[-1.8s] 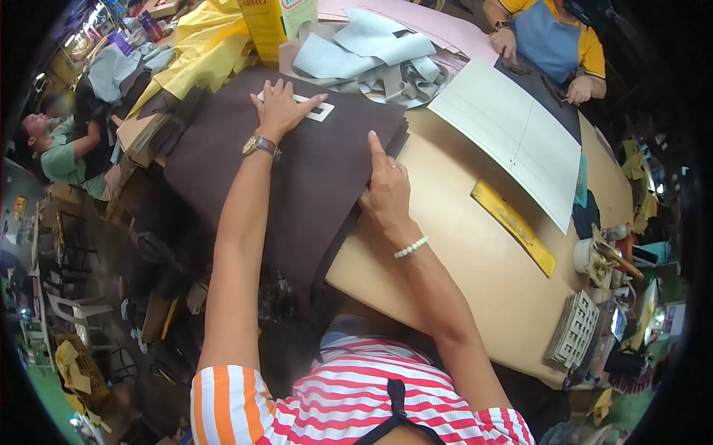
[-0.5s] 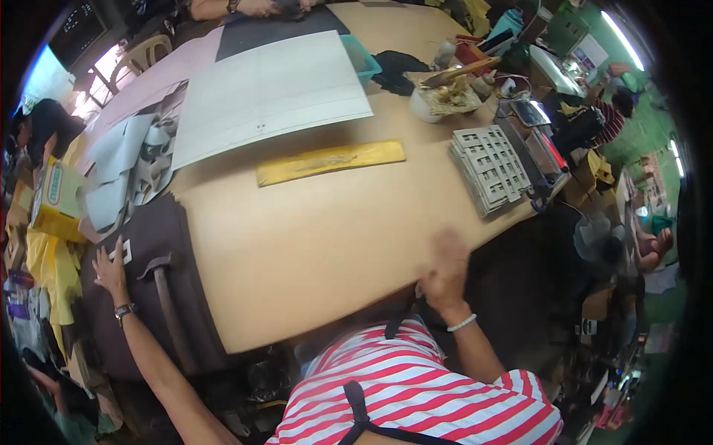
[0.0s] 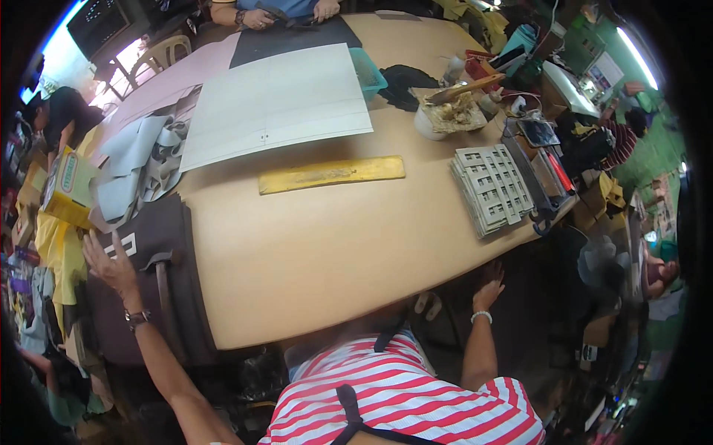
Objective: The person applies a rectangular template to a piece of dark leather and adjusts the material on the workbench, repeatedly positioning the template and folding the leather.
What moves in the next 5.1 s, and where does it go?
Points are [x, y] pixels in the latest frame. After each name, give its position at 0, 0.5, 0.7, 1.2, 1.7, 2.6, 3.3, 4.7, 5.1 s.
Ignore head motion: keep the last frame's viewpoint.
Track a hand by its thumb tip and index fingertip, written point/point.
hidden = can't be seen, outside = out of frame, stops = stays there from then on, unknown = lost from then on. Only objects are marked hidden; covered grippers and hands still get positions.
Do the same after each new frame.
long yellow rectangular template: [331, 174] [331, 174] [331, 174] [331, 174] [330, 173] [312, 252] [329, 244] [329, 232] [329, 232]
dark brown leather sheet: [518, 306] [449, 260] [371, 241] [320, 256] [337, 276] stops
left hand: [116, 235]/[91, 230] [392, 319]/[375, 264] [329, 273]/[314, 245] [256, 278]/[206, 249] [386, 327]/[376, 278] [373, 328]/[357, 285] [281, 288]/[260, 265] [285, 285]/[245, 256] [283, 280]/[263, 258]
right hand: [485, 272]/[497, 262] [450, 264]/[451, 241] [347, 206]/[338, 178] [375, 256]/[399, 224] [353, 191]/[357, 171] [359, 225]/[359, 202] [409, 235]/[413, 217] [409, 236]/[422, 210] [402, 237]/[407, 219]

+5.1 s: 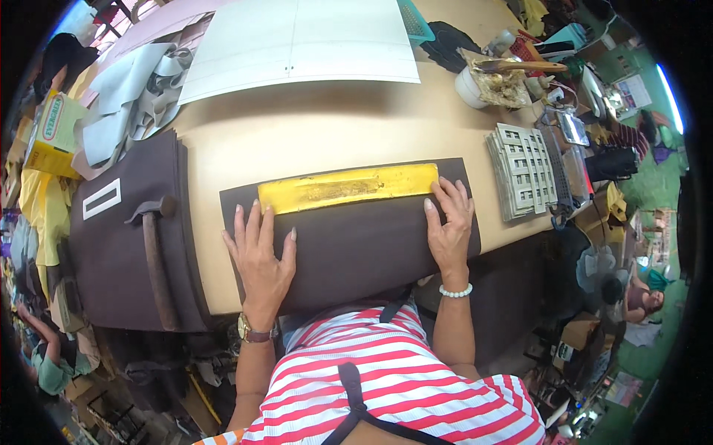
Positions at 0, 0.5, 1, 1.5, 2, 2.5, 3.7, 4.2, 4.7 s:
left hand: [288, 236]/[267, 209] [292, 236]/[275, 208] [289, 235]/[272, 207] [285, 237]/[270, 208] [294, 219]/[289, 191] [294, 216]/[289, 192] [297, 218]/[292, 188] stops
right hand: [427, 203]/[433, 185] [428, 202]/[436, 178] [425, 201]/[435, 178] [421, 204]/[432, 181] [487, 184]/[491, 174] [538, 210]/[544, 201] [409, 206]/[418, 177] [409, 207]/[427, 178] [409, 208]/[430, 182]

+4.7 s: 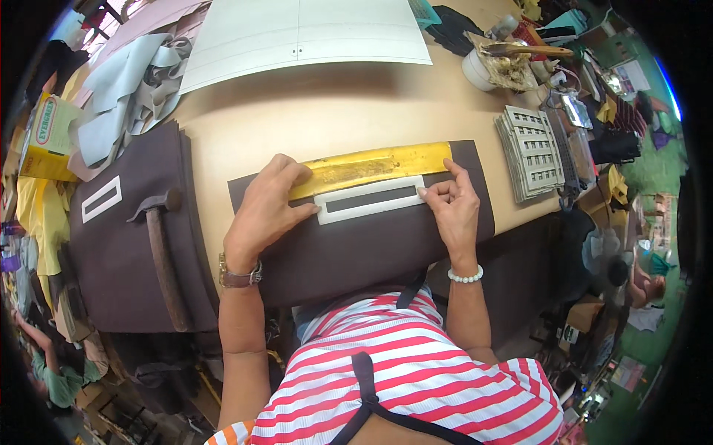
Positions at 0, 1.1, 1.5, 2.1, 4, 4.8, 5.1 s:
long yellow rectangular template: [369, 168] [369, 168] [369, 168] [369, 168] [369, 168] [364, 158] [360, 115]
left hand: [312, 207]/[304, 176] [315, 211]/[315, 187] [311, 240]/[323, 208] [303, 236]/[322, 209] [367, 182]/[360, 171] [217, 238]/[233, 244] [273, 239]/[233, 228]
right hand: [424, 191]/[444, 165] [423, 199]/[422, 183] [317, 252]/[330, 195] [388, 218]/[420, 172] [379, 172]/[359, 139] [375, 161]/[378, 131] [372, 107]/[378, 92]

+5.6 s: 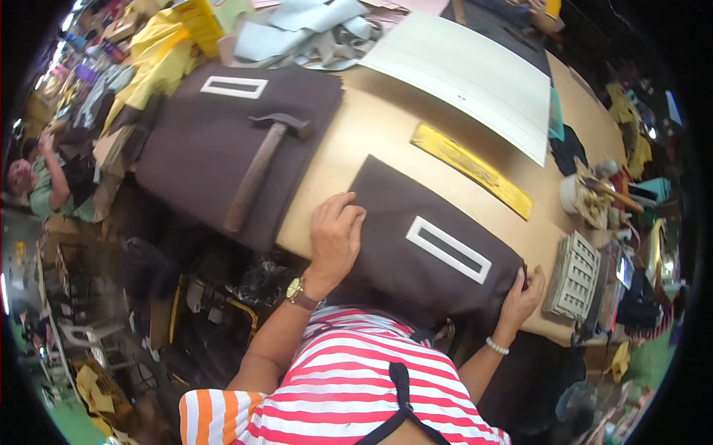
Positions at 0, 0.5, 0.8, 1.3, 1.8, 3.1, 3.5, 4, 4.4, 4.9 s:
dark brown leather sheet: [423, 254] [401, 266] [249, 266] [229, 171] [237, 157] [240, 145] stops
white slotted rectangular frame: [449, 249] [412, 251] [223, 255] [214, 100] [235, 90] stops
dark brown leather sheet: hidden hidden hidden hidden hidden hidden hidden [500, 383] [502, 385] [544, 316]
left hand: [361, 218]/[356, 207] [323, 230]/[320, 227] [125, 266]/[111, 255] [139, 108]/[142, 88] [216, 71]/[204, 59] [258, 88]/[233, 75] [226, 90]/[240, 76] [223, 86]/[222, 65] [373, 177]/[369, 128] [470, 315]/[482, 266]
right hand: [522, 267]/[536, 266] [521, 247]/[531, 230] [381, 213]/[386, 178] [313, 92]/[327, 67] [328, 81]/[342, 61] [295, 130]/[305, 88] [364, 233]/[393, 192] [508, 321]/[525, 323] [526, 358]/[525, 354] [562, 289]/[550, 261]

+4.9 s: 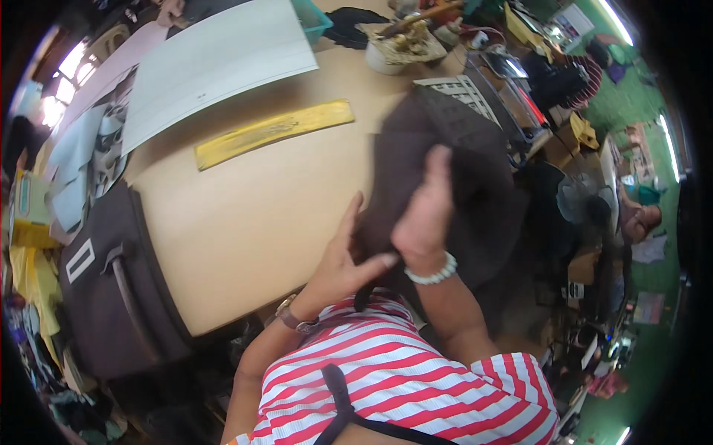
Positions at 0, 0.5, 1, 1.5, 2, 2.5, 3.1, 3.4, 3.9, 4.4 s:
long yellow rectangular template: [274, 131] [274, 131] [274, 131] [275, 129] [266, 176] [302, 197] [294, 188] stops
dark brown leather sheet: [440, 195] [296, 201] [310, 232] stops
left hand: [376, 252]/[350, 200] [208, 243]/[179, 217] [352, 251]/[325, 200] [369, 271]/[344, 221] [371, 272]/[344, 223] [299, 255]/[254, 221] [244, 252]/[230, 231] stops
right hand: [443, 149]/[411, 134] [301, 181]/[305, 139] [358, 233]/[380, 196] [287, 124]/[288, 104] [285, 155]/[289, 149] [399, 177]/[407, 159] [385, 177]/[379, 162] stops

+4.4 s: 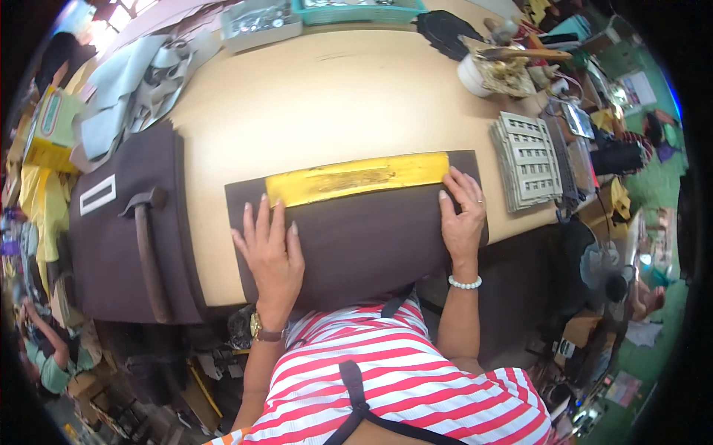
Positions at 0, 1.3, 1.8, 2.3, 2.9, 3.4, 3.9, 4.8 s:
white slotted rectangular frame: hidden hidden hidden [548, 156] [575, 133] [373, 208] [367, 211] [366, 210]
left hand: [289, 230]/[278, 204] [293, 227]/[286, 202] [299, 218]/[303, 188] [293, 218]/[297, 189] [297, 215]/[300, 191] [297, 202]/[299, 186] [309, 215]/[300, 187] [305, 217]/[298, 189]
right hand: [443, 194]/[445, 178] [441, 190]/[445, 179] [528, 174]/[530, 167] [553, 187]/[556, 182] [578, 182]/[585, 173] [422, 195]/[428, 172] [419, 192]/[428, 172] [422, 202]/[439, 181]

